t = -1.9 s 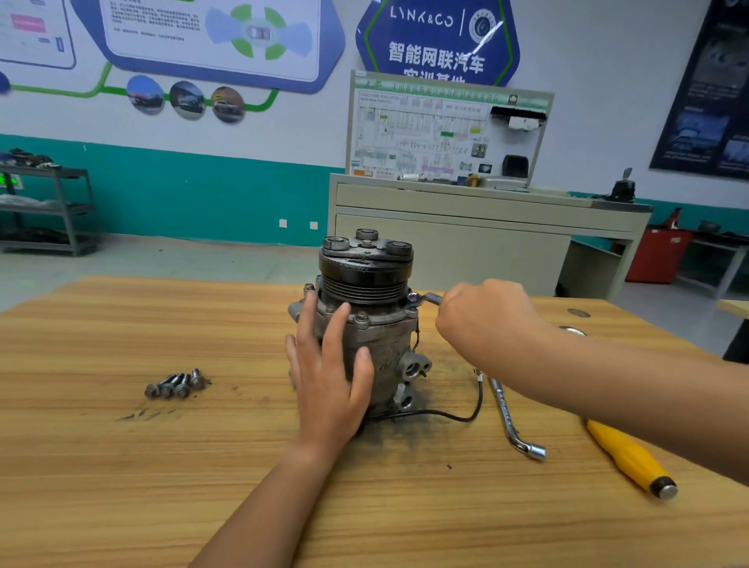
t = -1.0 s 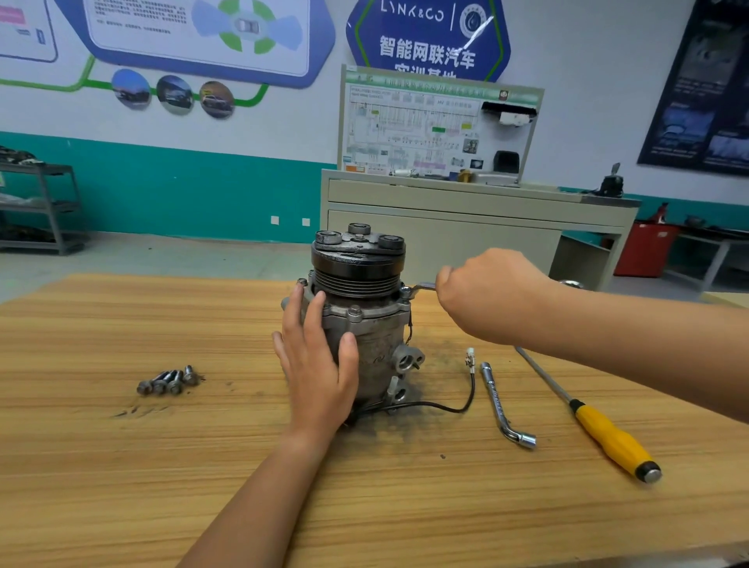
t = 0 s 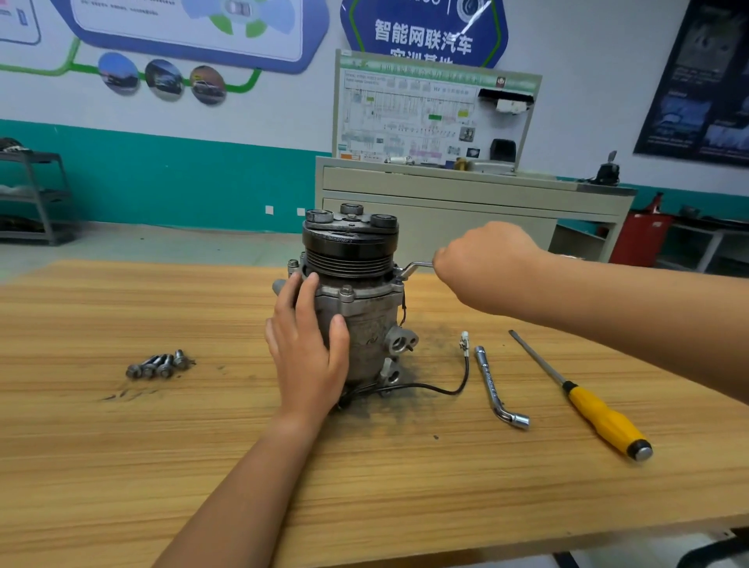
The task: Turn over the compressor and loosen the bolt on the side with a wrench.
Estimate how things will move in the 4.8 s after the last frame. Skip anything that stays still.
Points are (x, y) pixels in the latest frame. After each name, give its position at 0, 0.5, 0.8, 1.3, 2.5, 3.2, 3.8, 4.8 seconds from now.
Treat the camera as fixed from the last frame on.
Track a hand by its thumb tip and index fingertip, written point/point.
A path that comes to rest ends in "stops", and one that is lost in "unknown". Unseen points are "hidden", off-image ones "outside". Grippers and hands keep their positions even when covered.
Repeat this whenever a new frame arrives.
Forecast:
silver offset ring wrench: (421, 266) (424, 268) (421, 269) (417, 268) (404, 264) (430, 265) (428, 267) (455, 260)
right hand: (468, 261)/(460, 271) (455, 264)/(462, 274) (446, 270)/(468, 284) (468, 256)/(436, 250) (420, 249)/(399, 244) (458, 276)/(444, 275) (448, 267)/(425, 247) (467, 273)/(453, 251)

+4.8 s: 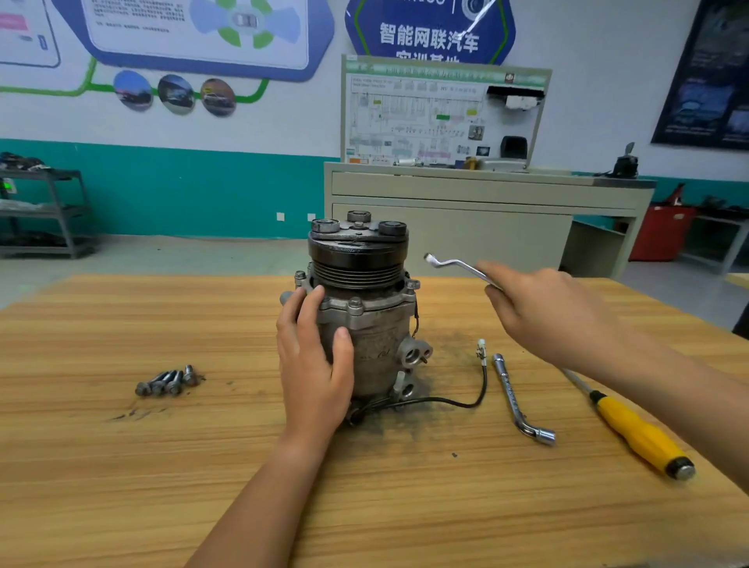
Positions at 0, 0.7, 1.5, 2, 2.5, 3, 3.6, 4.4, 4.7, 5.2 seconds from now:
silver offset ring wrench: (468, 267) (437, 277) (435, 283) (434, 275) (423, 267) (476, 208) (434, 280) (423, 279) (425, 278) (438, 278)
right hand: (482, 280)/(466, 257) (472, 281)/(449, 279) (480, 304)/(451, 260) (469, 270)/(452, 267) (459, 268)/(443, 260) (473, 236)/(468, 227) (470, 292)/(449, 280) (469, 288)/(451, 283) (466, 289)/(452, 284) (472, 279)/(443, 256)

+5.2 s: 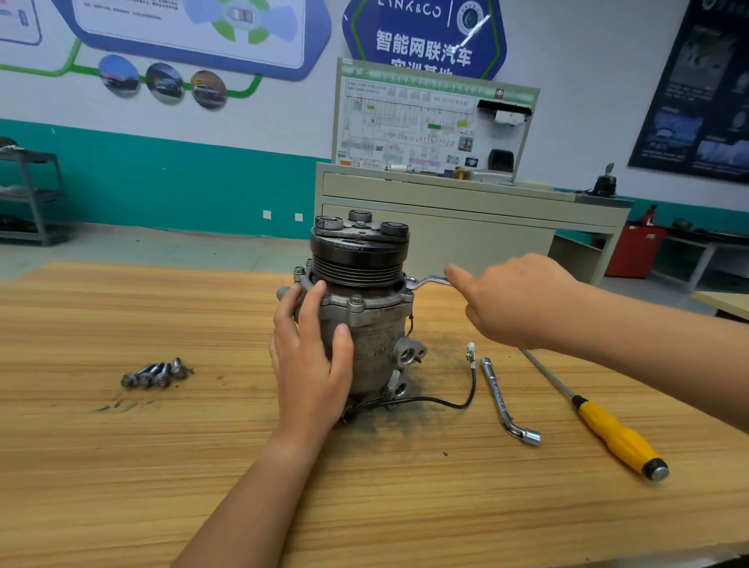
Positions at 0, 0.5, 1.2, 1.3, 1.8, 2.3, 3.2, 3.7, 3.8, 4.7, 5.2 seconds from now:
silver offset ring wrench: (437, 280) (437, 269) (457, 211) (462, 215) (439, 283) (428, 283) (443, 274) (422, 269) (426, 260) (448, 287) (442, 280)
left hand: (341, 323)/(323, 279) (342, 324)/(322, 280) (344, 323)/(322, 281) (343, 324)/(321, 281) (339, 324)/(304, 279) (350, 328)/(308, 283) (343, 330)/(302, 284) (345, 336)/(308, 290) stops
right hand: (469, 283)/(442, 259) (484, 260)/(454, 250) (444, 232)/(441, 211) (460, 241)/(454, 230) (479, 290)/(446, 267) (468, 310)/(446, 260) (484, 275)/(443, 247) (452, 263)/(433, 259) (459, 257)/(437, 243) (473, 295)/(464, 301) (465, 292)/(463, 304)

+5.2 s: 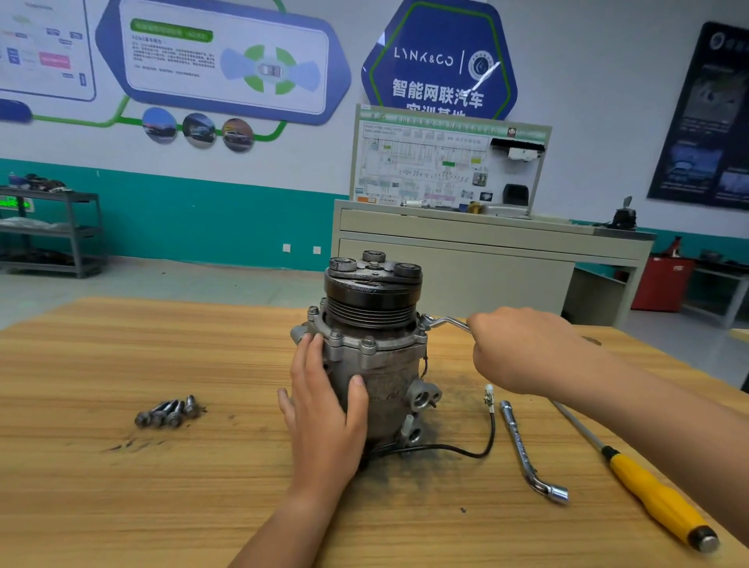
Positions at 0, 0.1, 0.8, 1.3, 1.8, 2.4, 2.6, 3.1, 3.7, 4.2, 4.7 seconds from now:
silver offset ring wrench: (456, 322) (452, 322) (446, 318) (443, 316) (447, 322) (445, 311) (440, 309) (434, 297) (465, 298) (463, 322) (450, 322)
right hand: (481, 335)/(478, 347) (478, 333)/(474, 343) (482, 325)/(476, 333) (479, 315)/(481, 328) (480, 330)/(469, 329) (487, 310)/(460, 298) (476, 303)/(452, 293) (463, 296)/(449, 290) (479, 308)/(488, 312) (500, 331)/(484, 324) (493, 349)/(474, 337)

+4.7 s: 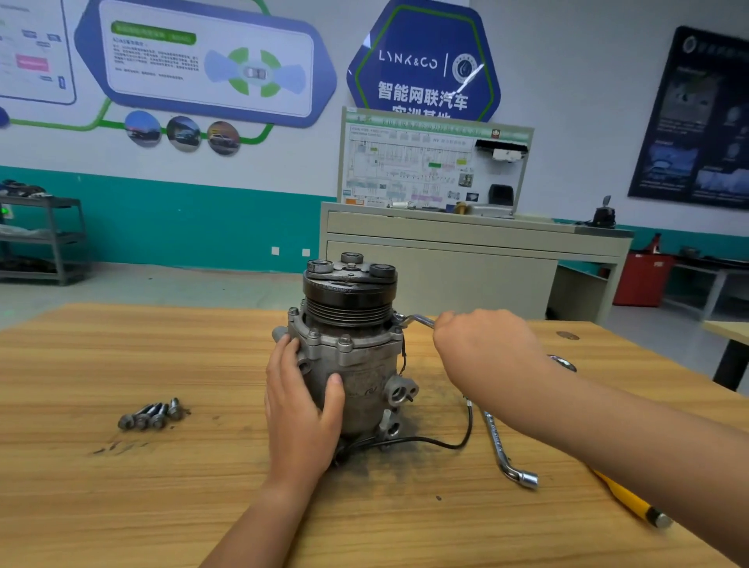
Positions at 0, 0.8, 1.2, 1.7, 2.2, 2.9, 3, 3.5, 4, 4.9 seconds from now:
silver offset ring wrench: (423, 320) (420, 317) (417, 317) (422, 316) (419, 306) (442, 290) (437, 323) (427, 319) (419, 316) (439, 265)
right hand: (463, 344)/(446, 333) (462, 340)/(449, 332) (460, 333)/(445, 329) (468, 319)/(457, 323) (444, 298)/(431, 296) (440, 306)/(431, 296) (439, 332)/(427, 320) (459, 329)/(440, 326) (445, 331)/(444, 331) (431, 274)/(436, 276)

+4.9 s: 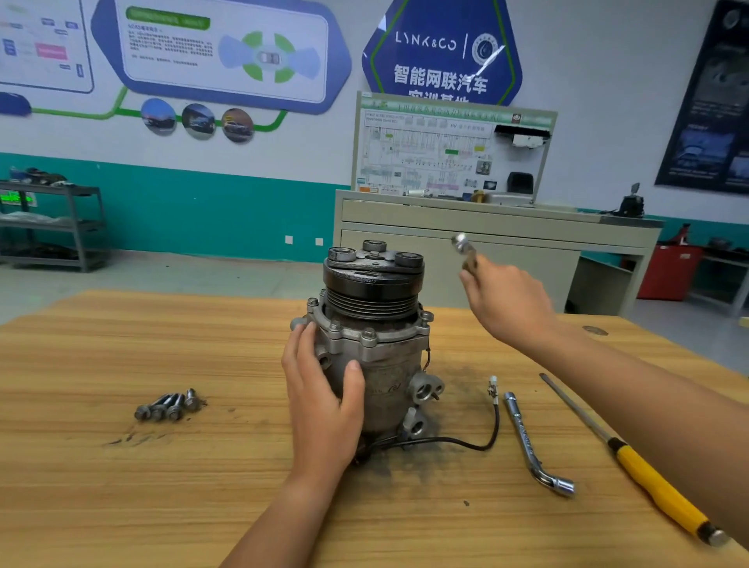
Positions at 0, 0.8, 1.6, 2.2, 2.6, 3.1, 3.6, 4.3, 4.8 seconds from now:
silver offset ring wrench: (468, 254) (446, 310) (444, 296) (468, 307) (459, 314) (451, 310) (454, 309) (436, 298) (473, 293)
left hand: (352, 361)/(312, 317) (339, 355)/(302, 316) (363, 366)/(324, 313) (328, 352)/(303, 319) (325, 353)/(317, 330) (318, 350)/(312, 340) (322, 351)/(308, 344) (327, 356)/(309, 342) (326, 352)/(314, 353)
right hand: (460, 264)/(464, 267) (496, 329)/(466, 305) (479, 292)/(458, 281) (482, 319)/(481, 320) (497, 324)/(481, 324) (502, 313)/(489, 318) (491, 316)/(488, 321) (467, 291)/(445, 287) (483, 310)/(485, 320)

